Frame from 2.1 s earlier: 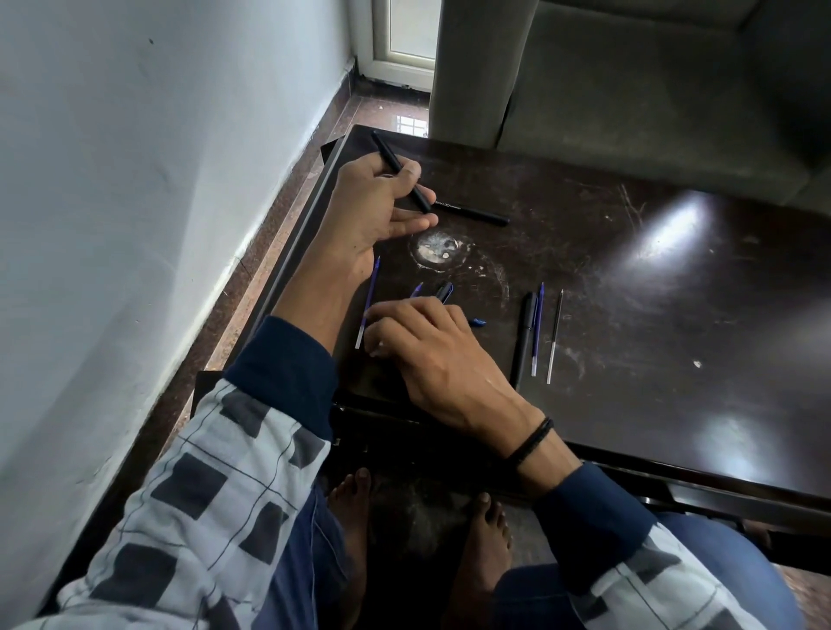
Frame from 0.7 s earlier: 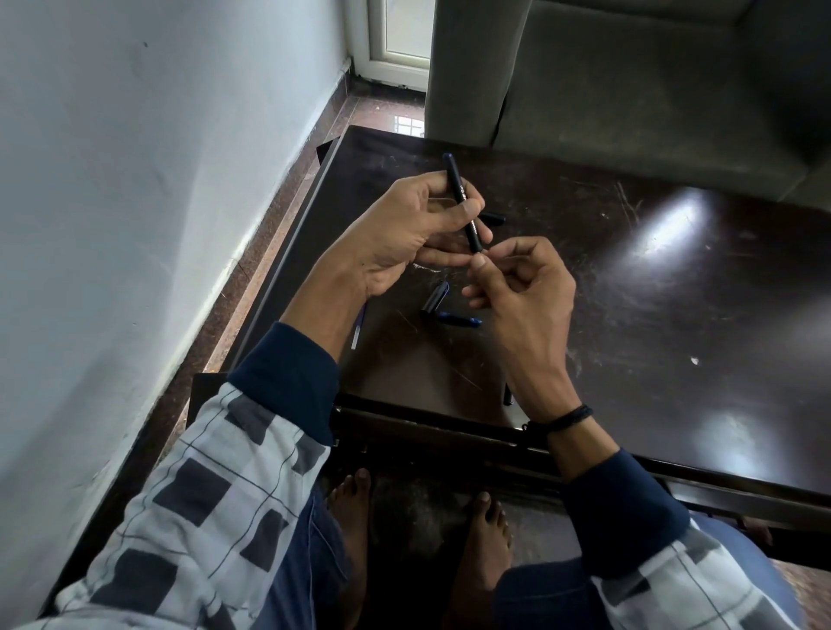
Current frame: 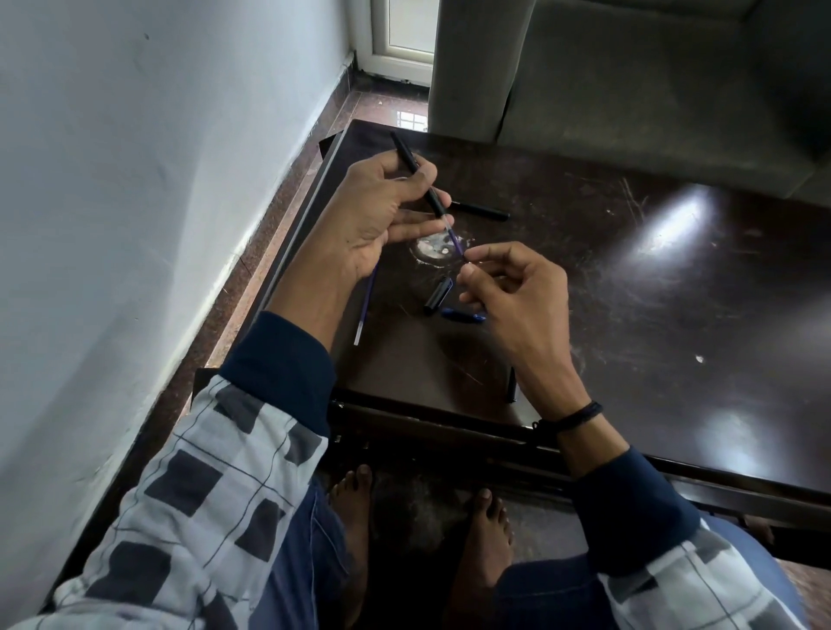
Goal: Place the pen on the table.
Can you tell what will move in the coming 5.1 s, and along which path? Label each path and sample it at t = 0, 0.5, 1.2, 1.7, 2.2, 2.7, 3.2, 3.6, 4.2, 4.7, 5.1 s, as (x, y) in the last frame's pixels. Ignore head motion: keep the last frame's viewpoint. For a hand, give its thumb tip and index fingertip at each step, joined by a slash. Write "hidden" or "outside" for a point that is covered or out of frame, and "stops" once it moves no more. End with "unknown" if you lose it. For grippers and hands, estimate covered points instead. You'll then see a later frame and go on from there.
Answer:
black pen barrel: (418, 174) (428, 186) (430, 186) (436, 188) (427, 183) (439, 190) (449, 198) stops
blue ink cartridge: (454, 243) (459, 246) (463, 246) (468, 256) (463, 251) (471, 257) (476, 252) (480, 254) (476, 255) stops
left hand: (435, 174)/(435, 177) (442, 185)/(446, 189) (444, 187)/(448, 190) (451, 188)/(453, 193) (444, 184)/(445, 188) (454, 191)/(456, 196) (465, 198)/(466, 202) stops
right hand: (466, 270)/(467, 256) (470, 263)/(473, 255) (473, 264)/(475, 255) (485, 253)/(484, 250) (537, 289)/(519, 272) (487, 246)/(482, 245) (476, 259)/(480, 248) (474, 265)/(483, 253) stops

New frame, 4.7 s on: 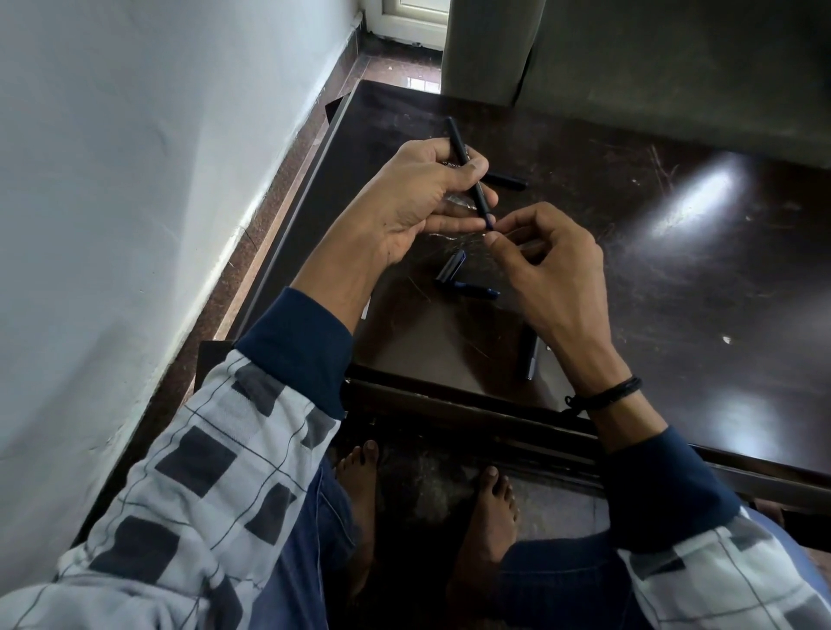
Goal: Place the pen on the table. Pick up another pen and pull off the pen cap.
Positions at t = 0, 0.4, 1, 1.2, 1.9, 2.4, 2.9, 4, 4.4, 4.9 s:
black pen barrel: (469, 168) (468, 166) (467, 166) (467, 167) (469, 167) (467, 163) (460, 156) (433, 140) stops
blue ink cartridge: (490, 226) (488, 226) (485, 227) (484, 227) (484, 231) (485, 228) (486, 231) (467, 215) stops
left hand: (483, 166)/(483, 173) (484, 166)/(484, 171) (482, 168)/(484, 173) (482, 166)/(482, 173) (486, 167)/(486, 173) (482, 165)/(484, 171) (475, 158)/(477, 164) (447, 139)/(451, 144) stops
right hand: (492, 232)/(497, 227) (491, 233)/(496, 226) (489, 235)/(493, 230) (488, 237)/(491, 231) (483, 240)/(489, 233) (488, 240)/(490, 232) (500, 219)/(504, 221) (499, 295)/(493, 275) (504, 290)/(496, 270) (490, 293)/(486, 281)

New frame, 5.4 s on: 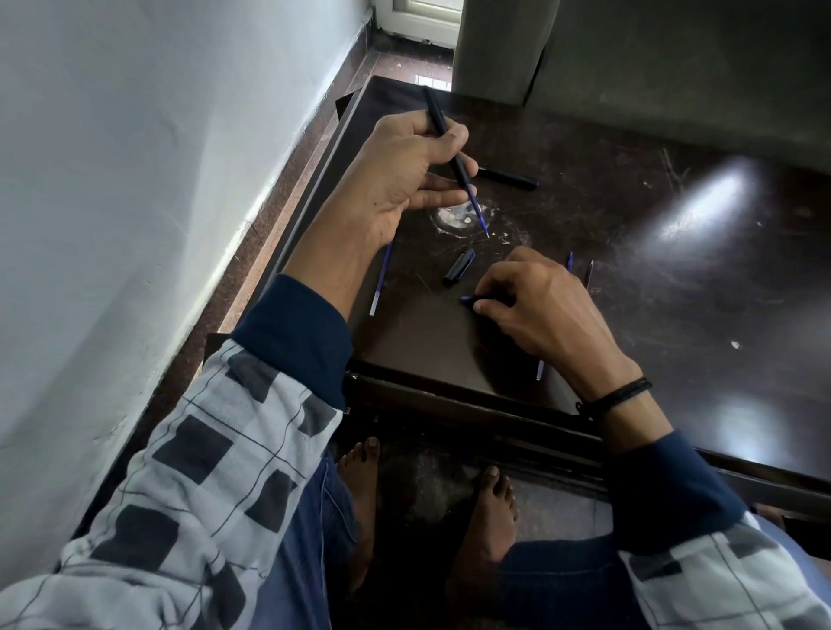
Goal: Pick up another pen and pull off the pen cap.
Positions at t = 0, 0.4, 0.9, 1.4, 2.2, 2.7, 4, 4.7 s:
black pen barrel: (447, 138) (445, 136) (451, 141) (453, 142) (462, 151) (479, 163) stops
blue pen tip section: (480, 300) (505, 260) (511, 262) (505, 264) (505, 247) (505, 237) (512, 229) (516, 232)
left hand: (461, 138)/(465, 141) (459, 135)/(463, 141) (465, 141)/(468, 147) (466, 140)/(468, 146) (478, 151)/(477, 156) (504, 171)/(489, 176) (512, 186)/(498, 179) (505, 178)/(495, 168)
right hand: (476, 300)/(479, 292) (507, 262)/(490, 232) (498, 252)/(498, 233) (489, 257)/(494, 234) (493, 247)/(502, 229) (497, 240)/(506, 218) (502, 232)/(514, 219) (494, 235)/(517, 217)

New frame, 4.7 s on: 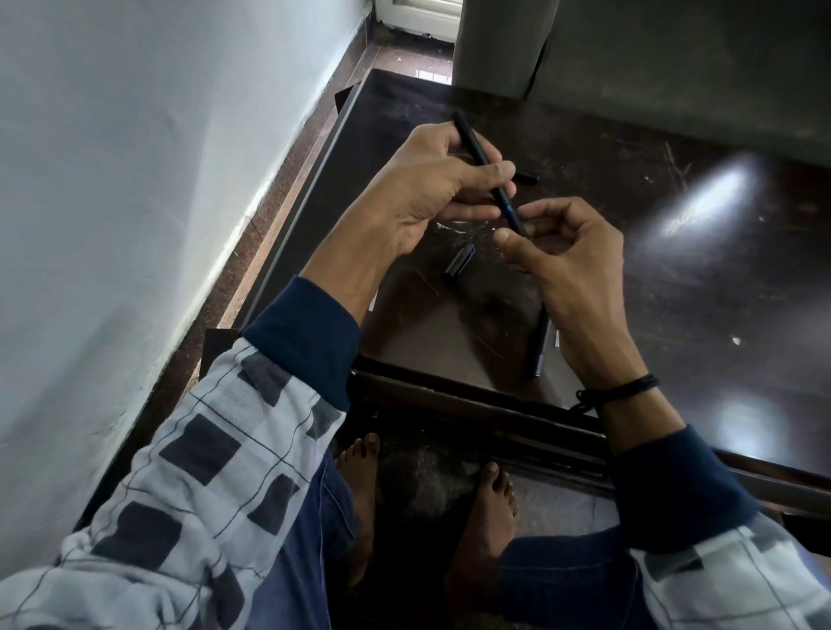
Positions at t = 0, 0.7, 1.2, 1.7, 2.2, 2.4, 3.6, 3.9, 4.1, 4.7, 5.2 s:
right hand: (495, 231)/(518, 212) (510, 227)/(507, 231) (511, 225)/(511, 226) (514, 220)/(511, 222) (507, 223)/(514, 217) (507, 227)/(518, 223) (508, 226)/(517, 224) (506, 223)/(515, 215) (497, 233)/(514, 224) (500, 222)/(512, 219) (498, 226)/(512, 217)

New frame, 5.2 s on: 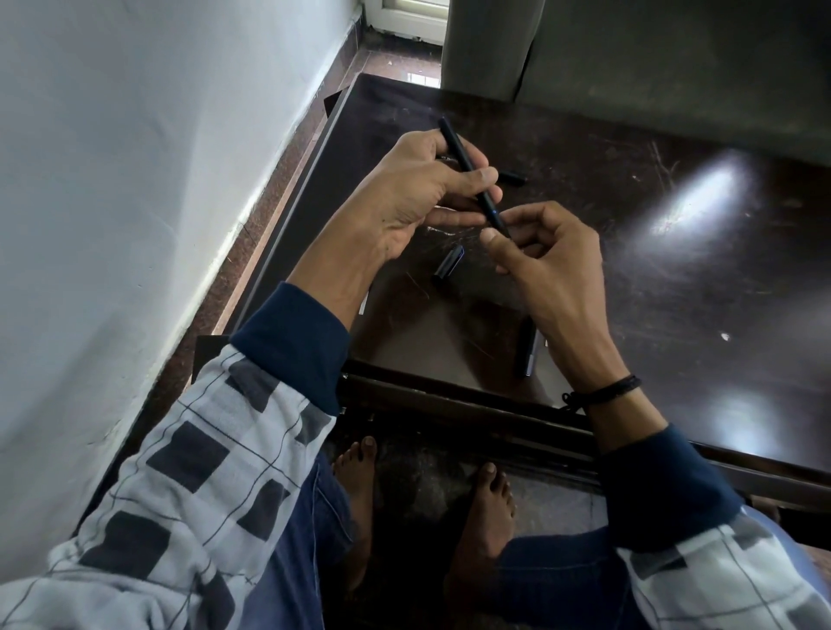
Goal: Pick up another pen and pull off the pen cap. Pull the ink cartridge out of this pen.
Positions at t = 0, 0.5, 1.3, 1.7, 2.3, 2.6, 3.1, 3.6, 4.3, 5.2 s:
black pen barrel: (469, 168) (467, 166) (466, 166) (465, 163) (468, 169) (469, 168) (466, 169) (435, 149) stops
blue pen tip section: (504, 231) (496, 222) (503, 235) (506, 241) hidden hidden hidden (484, 220) stops
black pen cap with clip: (449, 262) (449, 262) (449, 262) (449, 262) (449, 262) (449, 262) (449, 262) (449, 262) (442, 268) (503, 235)
left hand: (489, 181)/(480, 169) (489, 178)/(482, 168) (489, 178)/(480, 166) (486, 175)/(478, 166) (489, 182)/(481, 168) (488, 181)/(482, 167) (487, 182)/(480, 168) (457, 153)/(449, 144) stops
right hand: (484, 228)/(499, 218) (485, 221)/(490, 220) (500, 224)/(495, 229) (476, 235)/(491, 222) (500, 227)/(485, 236) (498, 227)/(483, 242) (499, 230)/(491, 237) (528, 254)/(529, 249) (471, 285)/(442, 252) (507, 237)/(505, 229)

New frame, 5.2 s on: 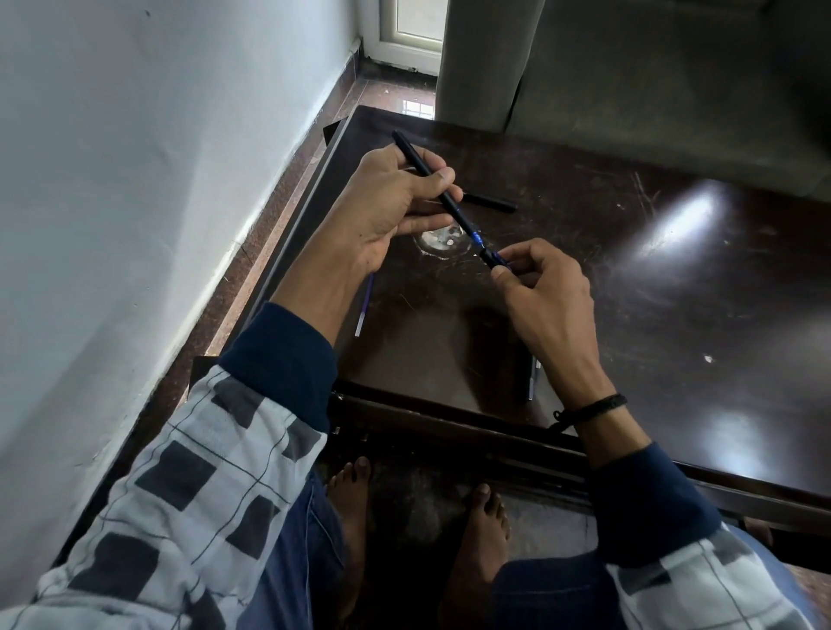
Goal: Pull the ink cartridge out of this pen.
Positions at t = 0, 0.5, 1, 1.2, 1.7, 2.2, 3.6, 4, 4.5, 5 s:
black pen barrel: (428, 178) (446, 189) (457, 198) (461, 201) (458, 202) (445, 206) (466, 196) stops
black pen cap with clip: (495, 262) (490, 251) (494, 250) (502, 250) (503, 248) (502, 233) (507, 213) stops
black capped pen: (528, 378) (528, 378) (528, 378) (528, 378) (528, 378) (528, 378) (528, 378) (495, 337) (493, 281) (510, 280)
left hand: (448, 180)/(443, 170) (466, 194)/(461, 184) (477, 207)/(469, 197) (483, 209)/(475, 200) (485, 211)/(481, 206) (371, 126)/(375, 134) (431, 167)/(434, 173) (428, 168)/(433, 174) (479, 251)/(481, 242) (470, 245)/(484, 234)
right hand: (499, 263)/(497, 255) (491, 258)/(493, 246) (496, 259)/(494, 242) (503, 258)/(500, 243) (506, 256)/(500, 245) (508, 235)/(508, 229) (524, 329)/(520, 325) (494, 322)/(501, 309) (501, 281)/(492, 275) (493, 274)/(480, 272)

